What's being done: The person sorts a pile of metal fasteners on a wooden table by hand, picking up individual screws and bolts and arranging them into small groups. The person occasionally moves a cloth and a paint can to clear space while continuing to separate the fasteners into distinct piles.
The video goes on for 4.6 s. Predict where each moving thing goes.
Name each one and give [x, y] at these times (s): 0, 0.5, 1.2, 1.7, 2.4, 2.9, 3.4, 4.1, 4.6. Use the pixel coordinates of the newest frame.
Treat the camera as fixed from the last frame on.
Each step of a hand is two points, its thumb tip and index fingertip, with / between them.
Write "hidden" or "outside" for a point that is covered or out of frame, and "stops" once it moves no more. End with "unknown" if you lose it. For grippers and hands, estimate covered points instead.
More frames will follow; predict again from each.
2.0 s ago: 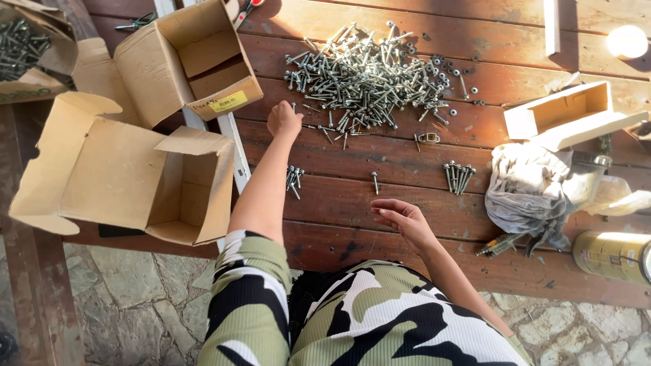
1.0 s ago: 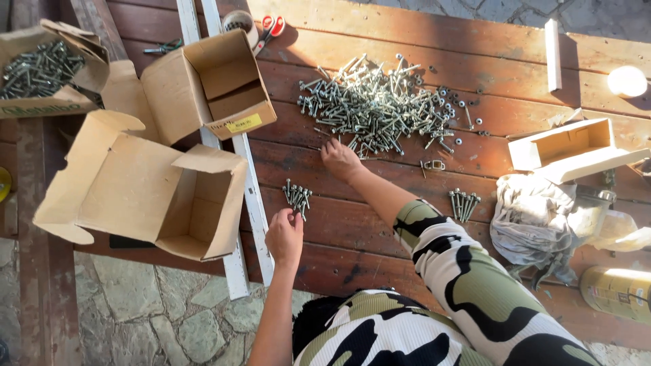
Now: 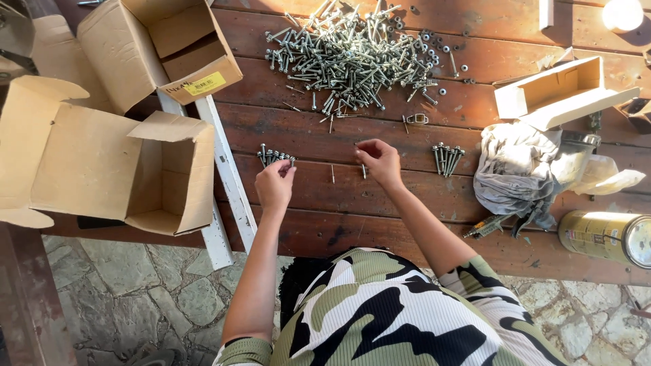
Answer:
long silver hex-head screw: hidden hidden hidden hidden hidden hidden hidden [295, 78] [336, 138]
left hand: [294, 169]/[291, 162] [270, 179]/[267, 173] [279, 110]/[275, 109] [274, 67]/[267, 67] [270, 176]/[266, 172] [297, 143]/[289, 139] [297, 89]/[296, 87] [299, 84]/[293, 82] [331, 134]/[324, 116]
right hand: [351, 155]/[352, 145] [326, 184]/[337, 182] [397, 173]/[398, 167] [408, 189]/[410, 183] [365, 188]/[365, 183] [377, 196]/[376, 190] [400, 193]/[399, 188] [394, 185]/[392, 179] [362, 163]/[359, 155]

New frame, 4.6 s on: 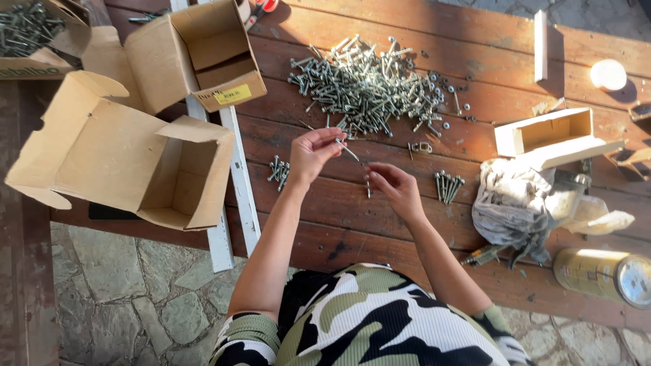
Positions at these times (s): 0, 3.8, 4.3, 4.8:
long silver hex-head screw: [348, 150] hidden [354, 187] [354, 187]
silver hex-head screw: hidden [326, 154] [288, 180] hidden
right hand: [370, 176]/[368, 168] [334, 147]/[330, 144] [286, 173]/[292, 171] [368, 193]/[358, 205]

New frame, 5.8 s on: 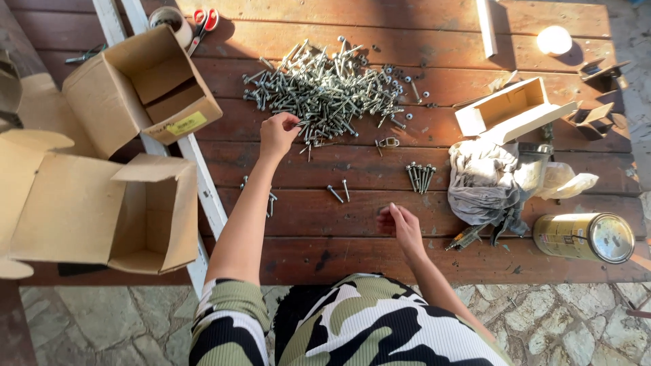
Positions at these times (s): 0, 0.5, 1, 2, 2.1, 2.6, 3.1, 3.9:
silver screw with washer: [300, 125] [267, 186] [314, 211] [312, 213] [308, 212] [292, 208] stops
silver screw with washer: hidden hidden hidden [262, 212] [262, 213] [287, 208] [289, 211] [285, 215]
silver hex-head screw: hidden hidden hidden hidden hidden [256, 223] [256, 238] [286, 239]
left hand: [298, 130]/[298, 124] [270, 184]/[264, 172] [313, 211]/[314, 195] [267, 214]/[264, 212] [267, 215]/[264, 214] [292, 215]/[291, 213] [296, 216]/[296, 214] [276, 218]/[294, 201]
right hand: [392, 205]/[382, 213] [338, 197]/[332, 204] [319, 216]/[317, 210] [314, 216]/[314, 212] [311, 216]/[310, 212] [294, 217]/[294, 210] stops

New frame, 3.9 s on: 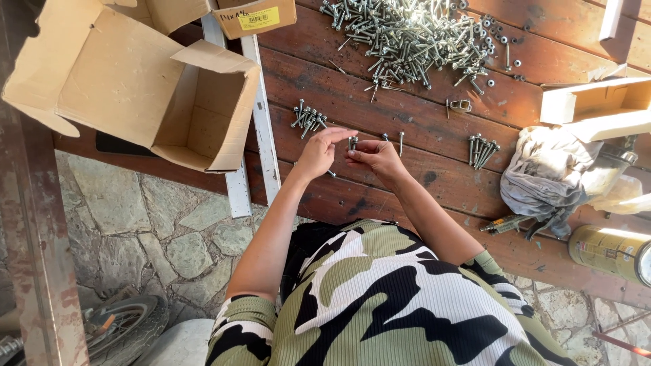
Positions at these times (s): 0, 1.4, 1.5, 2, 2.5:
silver screw with washer: [354, 143] [335, 147] [325, 141] stops
silver screw with washer: [350, 143] [329, 148] [319, 146] stops
silver hex-head screw: [332, 173] [332, 173] [332, 173] [327, 171] [317, 162]
silver hex-head screw: hidden [306, 163] [307, 162] [309, 139] [303, 150]
left hand: [331, 146]/[357, 133] [300, 178]/[304, 164] [297, 175]/[303, 163] [304, 141]/[309, 131] [294, 159]/[296, 143]
right hand: [347, 152]/[349, 148] [334, 157]/[336, 152] [332, 149]/[333, 141] [335, 179]/[336, 173] [330, 153]/[330, 148]

